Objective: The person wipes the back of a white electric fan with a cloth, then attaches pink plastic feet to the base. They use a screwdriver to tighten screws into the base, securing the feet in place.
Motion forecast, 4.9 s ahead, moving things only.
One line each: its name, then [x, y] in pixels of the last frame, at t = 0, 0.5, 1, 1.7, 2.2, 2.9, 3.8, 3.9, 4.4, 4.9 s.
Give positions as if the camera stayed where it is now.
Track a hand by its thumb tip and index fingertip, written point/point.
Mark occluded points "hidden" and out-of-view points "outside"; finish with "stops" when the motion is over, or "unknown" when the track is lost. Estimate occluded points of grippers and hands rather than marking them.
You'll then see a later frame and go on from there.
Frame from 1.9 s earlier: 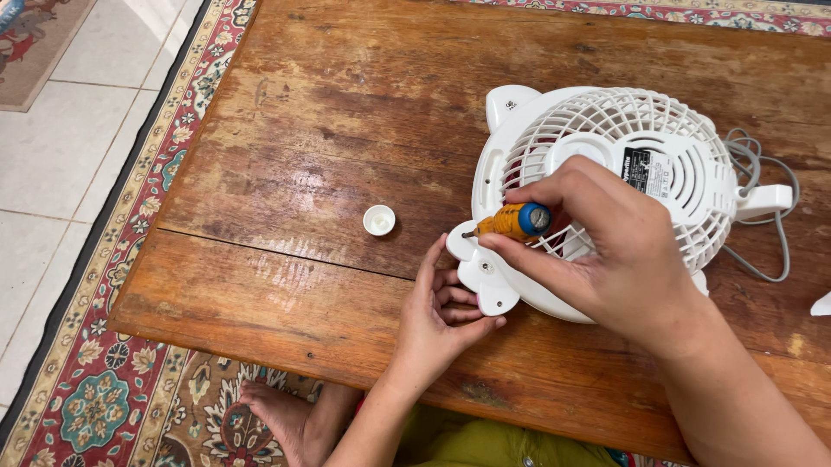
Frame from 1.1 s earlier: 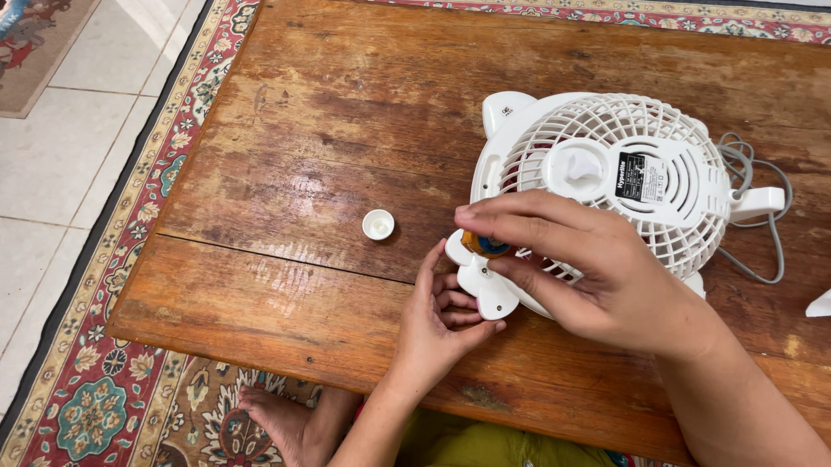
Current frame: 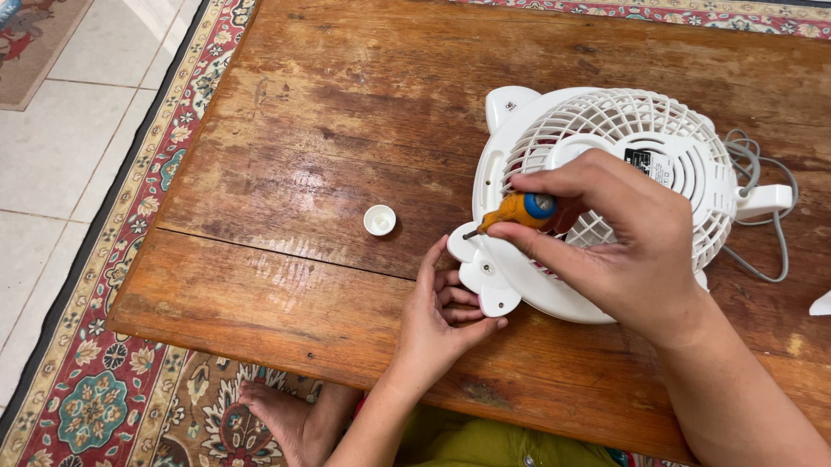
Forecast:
orange screwdriver with blue cap: [517, 213] [506, 208] [511, 210] [506, 234] [506, 228] [514, 211] [515, 210] [517, 208] [501, 229] [500, 195]
left hand: [502, 319]/[444, 236] [501, 320]/[445, 236] [500, 319]/[445, 235] [499, 319]/[443, 237] [503, 321]/[448, 237] [504, 322]/[449, 237] [483, 304]/[451, 243] [471, 290]/[454, 241] [466, 258]/[464, 254] [467, 258]/[465, 254]
right hand: [509, 232]/[522, 182] [519, 236]/[491, 175] [486, 238]/[511, 189] [502, 264]/[519, 210] [521, 260]/[494, 208] [503, 242]/[507, 181] [507, 243]/[508, 176] [511, 240]/[502, 168] [514, 263]/[504, 214] [520, 227]/[513, 166]

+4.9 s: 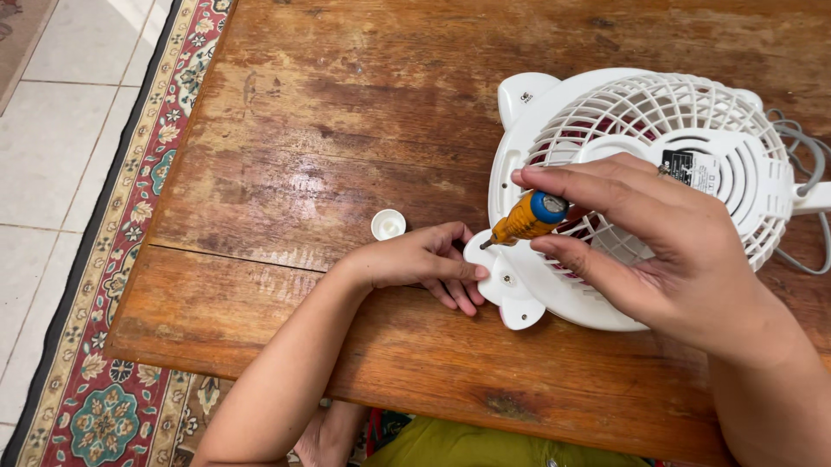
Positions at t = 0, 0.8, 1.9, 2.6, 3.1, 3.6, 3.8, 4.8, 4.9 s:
orange screwdriver with blue cap: [526, 218] [548, 210] [551, 243] [558, 276] [552, 294] [568, 275] [552, 303] [560, 315] [566, 321]
right hand: [549, 253]/[542, 186] [563, 233]/[574, 166] [564, 278]/[562, 207] [583, 317]/[587, 256] [587, 341]/[555, 255] [558, 274]/[610, 256] [548, 325]/[537, 275] [542, 334]/[512, 317] [564, 346]/[535, 337]

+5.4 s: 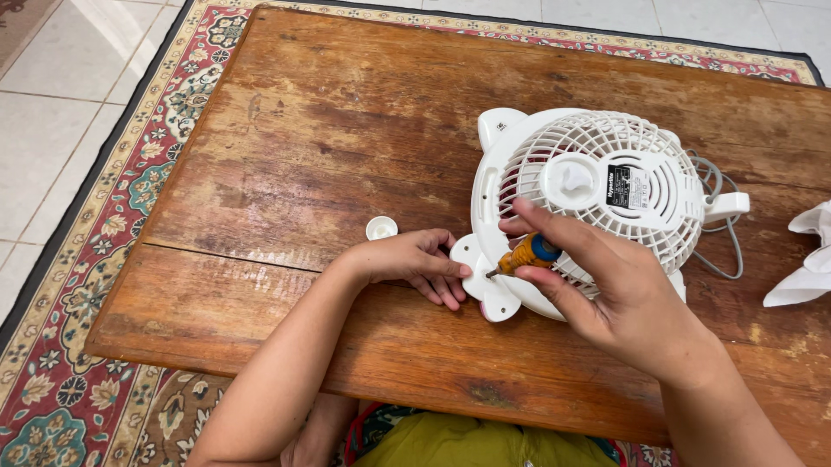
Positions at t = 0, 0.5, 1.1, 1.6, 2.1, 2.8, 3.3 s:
orange screwdriver with blue cap: [527, 254] [537, 257] [525, 254] [538, 273] [540, 260] [540, 250] [534, 255]
right hand: [523, 279]/[520, 210] [527, 259]/[528, 242] [542, 271]/[515, 231] [520, 279]/[556, 264] [560, 276]/[531, 220] [530, 256]/[602, 254] [621, 283]/[547, 236]

